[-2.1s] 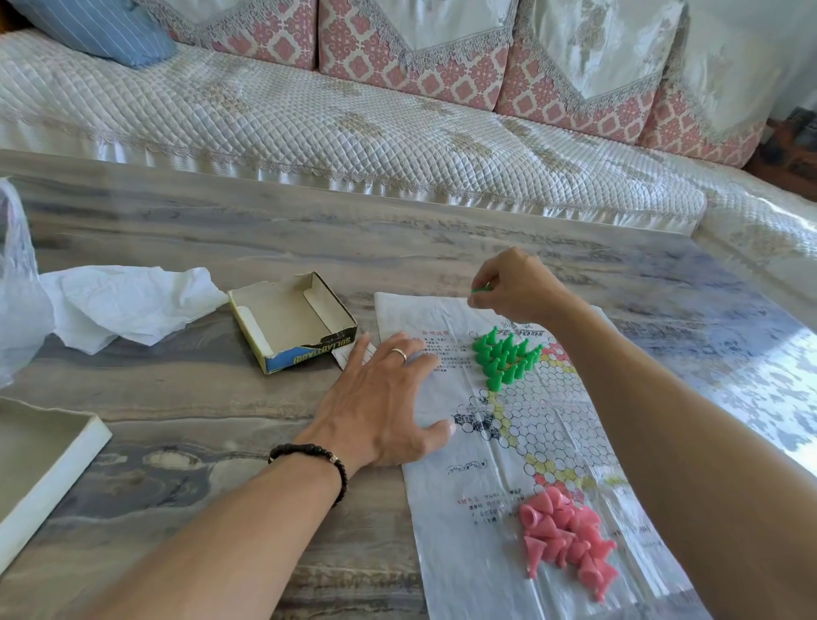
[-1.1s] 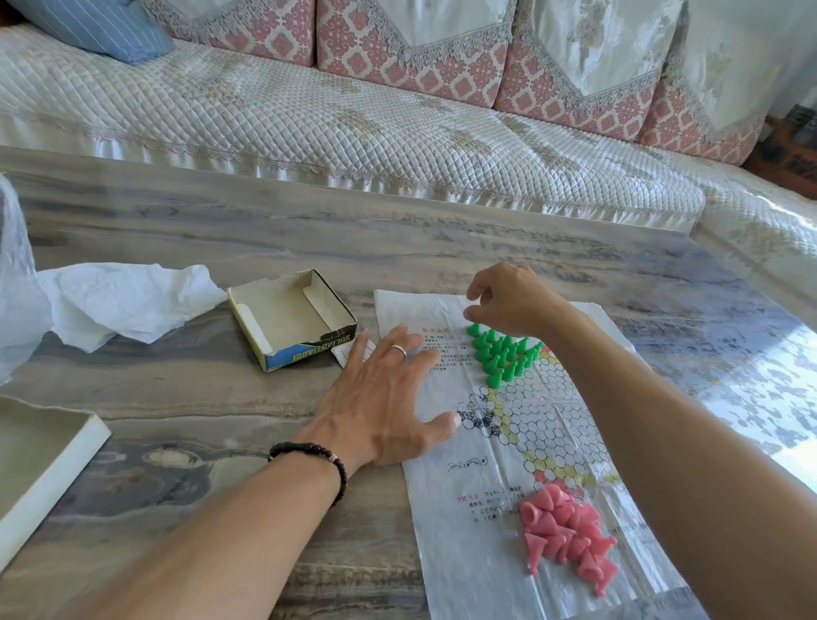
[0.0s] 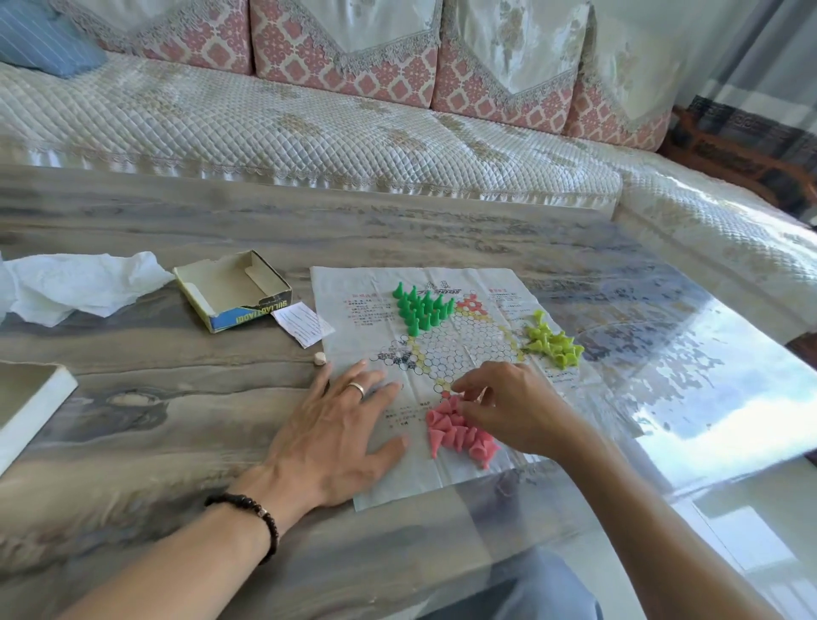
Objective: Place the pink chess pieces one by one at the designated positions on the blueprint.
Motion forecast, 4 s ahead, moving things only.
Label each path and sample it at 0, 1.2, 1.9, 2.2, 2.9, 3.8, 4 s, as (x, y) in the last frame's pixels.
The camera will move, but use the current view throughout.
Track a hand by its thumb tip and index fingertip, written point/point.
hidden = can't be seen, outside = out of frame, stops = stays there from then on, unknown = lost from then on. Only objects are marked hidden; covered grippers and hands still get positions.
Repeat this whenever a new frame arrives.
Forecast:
pink cone chess piece: hidden hidden hidden (461, 400) (479, 364) (447, 377) (450, 379)
right hand: (461, 397)/(449, 385) (438, 368)/(443, 369) (468, 393)/(473, 399) (464, 396)/(466, 403) (476, 367)/(474, 362) (447, 373)/(447, 371) (462, 367)/(462, 354)

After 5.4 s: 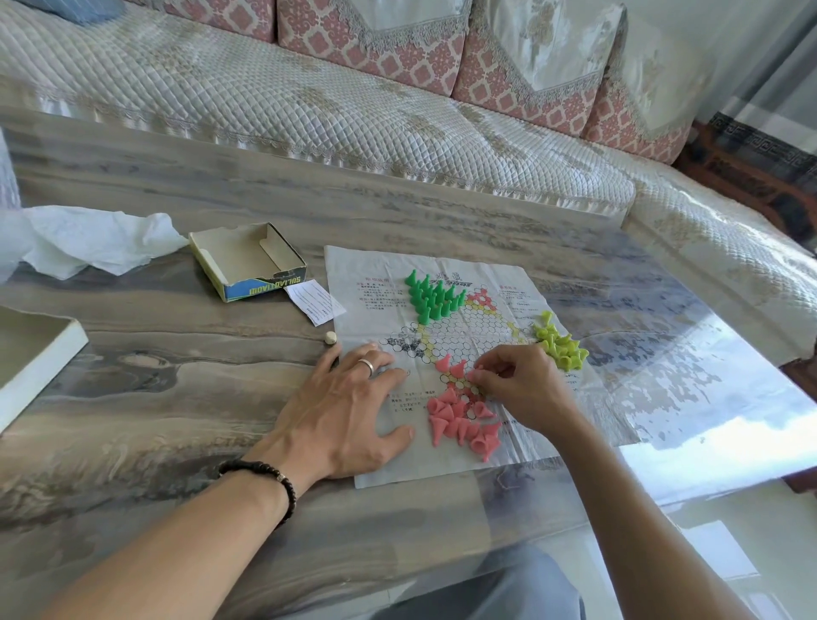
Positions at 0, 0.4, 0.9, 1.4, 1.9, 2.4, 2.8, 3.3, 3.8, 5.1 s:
pink cone chess piece: hidden hidden (481, 407) (500, 380) (487, 381) stops
pink cone chess piece: hidden hidden hidden hidden hidden hidden (491, 431) (506, 389) (497, 387) hidden
right hand: (471, 373)/(473, 374) (472, 371)/(477, 369) (478, 408)/(479, 402) (500, 386)/(504, 389) (491, 379)/(490, 381) (484, 378)/(490, 368) (492, 419)/(493, 426) (509, 380)/(505, 388) (498, 380)/(498, 382) (500, 366)/(490, 367)

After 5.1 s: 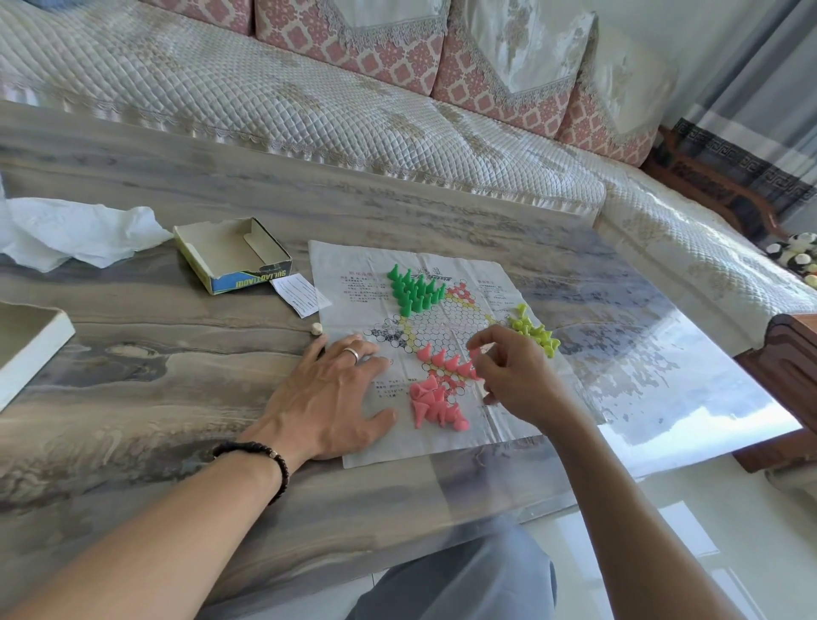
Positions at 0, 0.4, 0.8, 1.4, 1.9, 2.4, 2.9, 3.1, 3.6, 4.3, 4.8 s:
pink cone chess piece: (479, 358) (439, 357) (430, 365) stops
pink cone chess piece: hidden hidden hidden hidden (440, 381) (449, 366) (445, 366) (441, 370) stops
right hand: (478, 353)/(469, 354) (451, 349)/(440, 349) (437, 348)/(429, 353) (437, 353)/(430, 354) (440, 378)/(437, 375) (455, 355)/(454, 355) (451, 362)/(452, 361) (449, 361)/(448, 361) (448, 357)/(449, 354) (463, 370)/(455, 373) (466, 367)/(459, 372)

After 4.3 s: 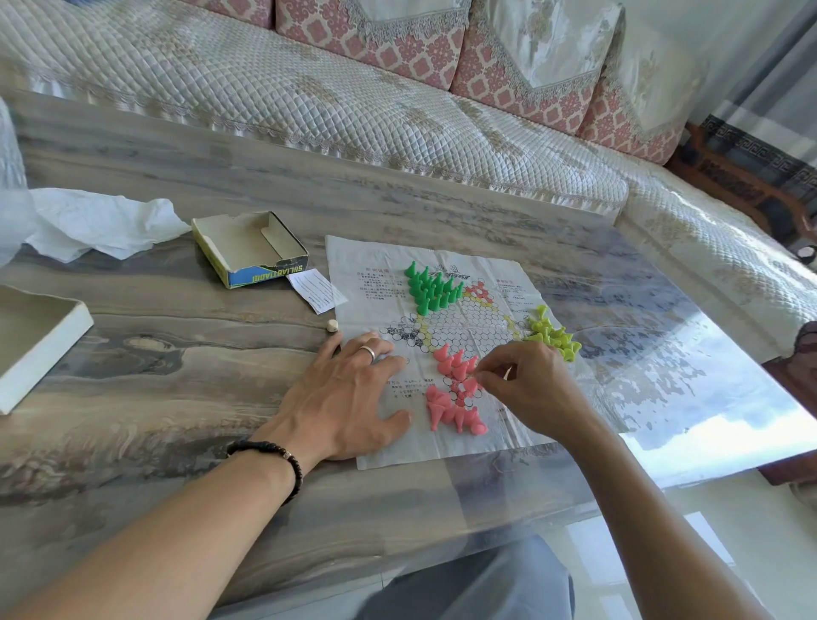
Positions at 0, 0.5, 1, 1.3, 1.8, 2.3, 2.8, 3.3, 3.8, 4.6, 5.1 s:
pink cone chess piece: hidden hidden hidden (472, 413) (488, 387) (485, 384) hidden hidden hidden hidden hidden
pink cone chess piece: hidden hidden hidden hidden (464, 412) (464, 412) (465, 411) (472, 381) (459, 383) (452, 381) (451, 381)
right hand: (481, 373)/(473, 375) (484, 370)/(477, 374) (478, 382)/(478, 392) (476, 404)/(469, 411) (499, 375)/(492, 379) (497, 373)/(490, 377) (470, 399)/(469, 398) (477, 371)/(477, 372) (472, 378)/(459, 383) (464, 373)/(454, 370) (457, 403)/(453, 406)

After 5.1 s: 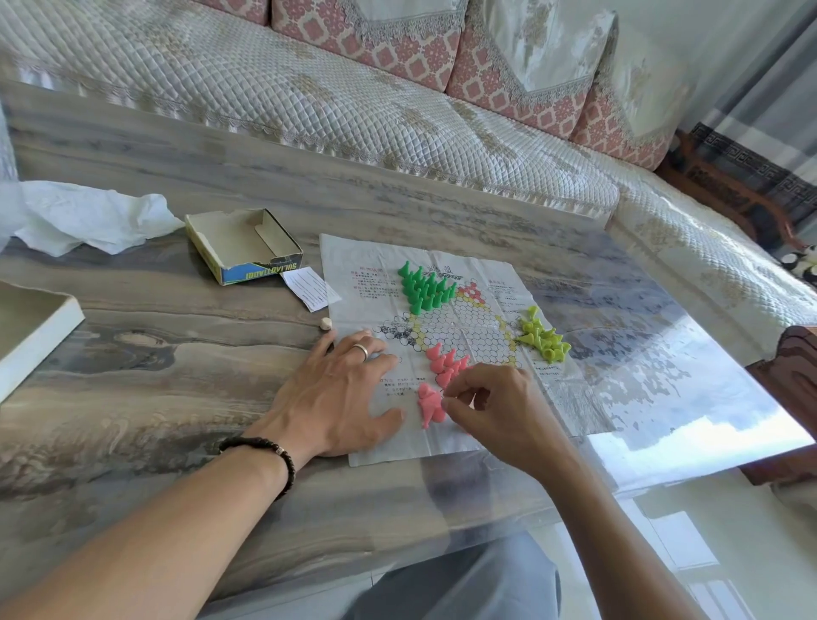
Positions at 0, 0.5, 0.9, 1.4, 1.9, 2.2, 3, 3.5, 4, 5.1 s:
pink cone chess piece: (440, 407) (474, 390) (458, 384) stops
pink cone chess piece: (472, 424) (472, 424) (472, 424) (472, 424) (472, 420) (488, 401) (472, 388) (471, 389) (471, 389) hidden
pink cone chess piece: hidden (435, 417) (435, 417) (435, 417) (435, 417) (435, 417) (435, 417) (437, 413) (458, 402) (449, 394)
right hand: (449, 401)/(445, 404) (486, 382)/(474, 385) (474, 373)/(462, 379) (468, 372)/(457, 377) (469, 413)/(472, 409) (490, 402)/(478, 395) (481, 386)/(474, 377) (427, 417)/(440, 414) (451, 406)/(471, 388) (462, 388)/(454, 391)

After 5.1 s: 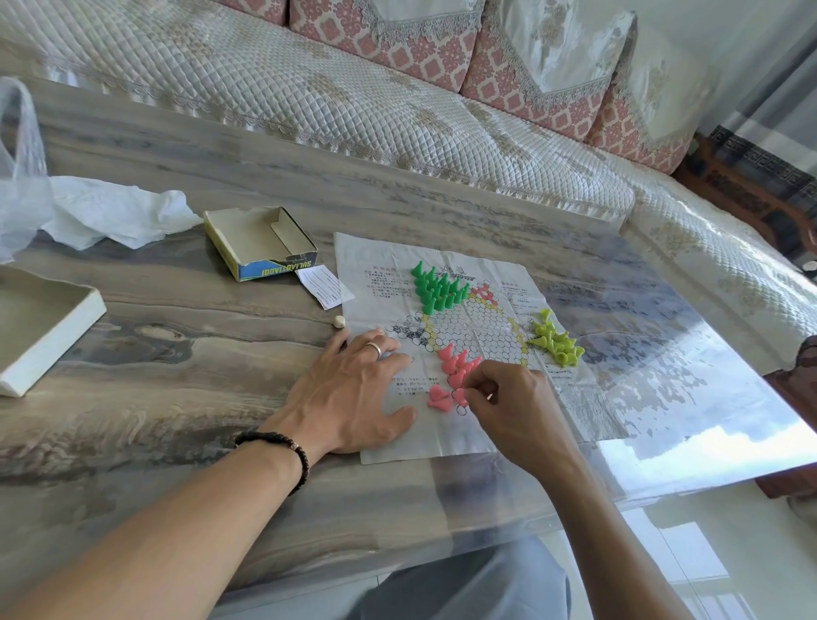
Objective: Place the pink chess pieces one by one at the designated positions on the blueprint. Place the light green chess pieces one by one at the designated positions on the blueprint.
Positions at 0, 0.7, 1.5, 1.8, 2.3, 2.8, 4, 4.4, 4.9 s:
pink cone chess piece: (435, 392) (433, 392) (477, 387) (484, 400) (472, 402) stops
pink cone chess piece: (442, 404) (442, 404) (442, 404) (442, 404) (442, 404) (442, 404) (466, 411) stops
right hand: (474, 390)/(466, 393) (425, 387)/(423, 382) (479, 370)/(469, 367) (493, 396)/(488, 398) (481, 390)/(474, 397) (450, 405)/(446, 390) (474, 408)/(470, 405) (469, 405)/(465, 399) (500, 381)/(501, 376)

